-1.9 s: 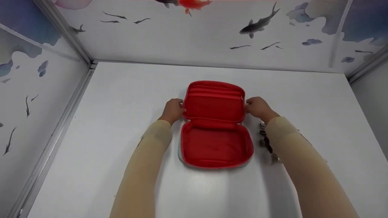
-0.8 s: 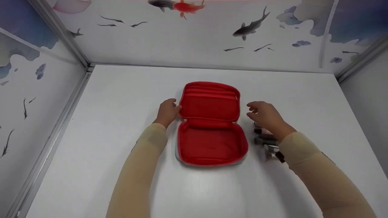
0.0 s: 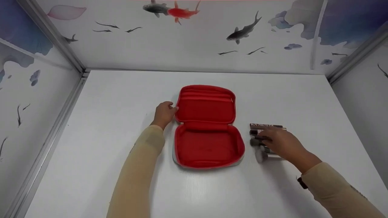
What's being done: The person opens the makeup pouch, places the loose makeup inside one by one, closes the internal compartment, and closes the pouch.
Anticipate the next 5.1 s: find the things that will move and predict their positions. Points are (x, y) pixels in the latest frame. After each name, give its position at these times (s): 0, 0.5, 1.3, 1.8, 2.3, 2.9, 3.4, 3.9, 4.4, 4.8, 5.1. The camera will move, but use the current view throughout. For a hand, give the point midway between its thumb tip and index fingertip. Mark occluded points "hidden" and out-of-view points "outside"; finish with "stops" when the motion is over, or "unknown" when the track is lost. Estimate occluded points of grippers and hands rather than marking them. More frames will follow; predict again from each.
large pink powder brush: (276, 157) (276, 157) (276, 157) (274, 155) (273, 157) (265, 140) (245, 112) (224, 93) (217, 85) (214, 85) (212, 87)
right hand: (262, 140) (269, 152) (273, 158) (274, 159) (272, 160) (267, 142) (246, 116) (227, 96) (218, 86) (215, 85) (213, 88)

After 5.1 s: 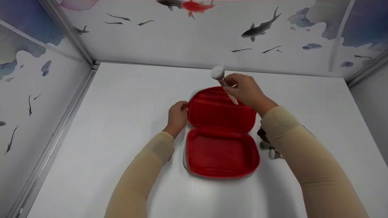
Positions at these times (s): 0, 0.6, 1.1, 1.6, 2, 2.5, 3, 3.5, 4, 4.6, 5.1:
large pink powder brush: (226, 87) (223, 99) (223, 100) (221, 104) (218, 104) (216, 104) (213, 112) (217, 117) (216, 117) (219, 116) (219, 116)
right hand: (225, 87) (224, 102) (226, 103) (222, 107) (221, 107) (216, 109) (209, 111) (208, 115) (207, 112) (226, 105) (258, 124)

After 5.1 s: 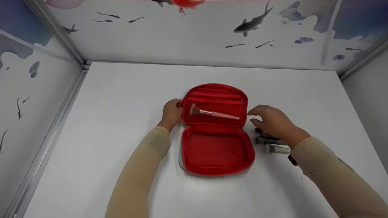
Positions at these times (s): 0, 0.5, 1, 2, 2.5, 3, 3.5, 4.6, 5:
medium white-bristled makeup brush: (284, 150) (284, 150) (284, 150) (284, 154) (280, 152) (276, 152) (276, 136) (239, 105) (227, 96)
right hand: (252, 119) (275, 142) (281, 151) (284, 152) (282, 155) (282, 154) (274, 135) (238, 101) (230, 93)

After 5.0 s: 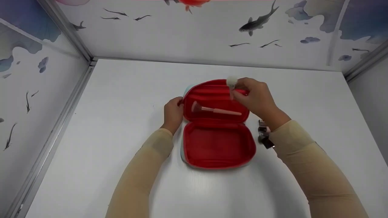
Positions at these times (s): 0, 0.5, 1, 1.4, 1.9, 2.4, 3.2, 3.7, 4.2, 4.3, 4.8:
medium white-bristled makeup brush: (232, 90) (215, 87) (211, 90) (214, 92) (214, 93) (216, 95) (215, 105) (216, 106) (216, 108) stops
right hand: (234, 91) (216, 86) (211, 92) (215, 95) (216, 95) (216, 98) (221, 103) (223, 104) (222, 105) (222, 105) (231, 101)

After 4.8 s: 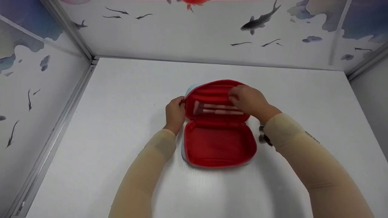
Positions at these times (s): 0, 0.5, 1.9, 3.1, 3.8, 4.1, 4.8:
thin pink eyeshadow brush: hidden (286, 145) (286, 145) (285, 146) (287, 150) (288, 146) (281, 133)
right hand: (233, 100) (253, 113) (288, 146) (288, 148) (290, 152) (291, 150) (282, 137)

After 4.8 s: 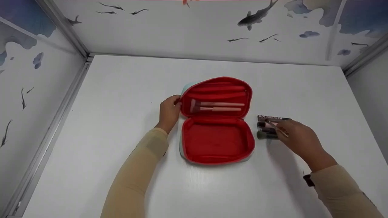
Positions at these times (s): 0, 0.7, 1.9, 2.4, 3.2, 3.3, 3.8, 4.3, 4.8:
thin pink eyeshadow brush: (278, 129) (259, 111) (223, 79) (218, 86) (217, 93) (218, 96) (217, 98) (221, 98) (221, 98)
right hand: (279, 133) (260, 113) (225, 81) (220, 90) (221, 95) (221, 96) (222, 96) (233, 99) (241, 109)

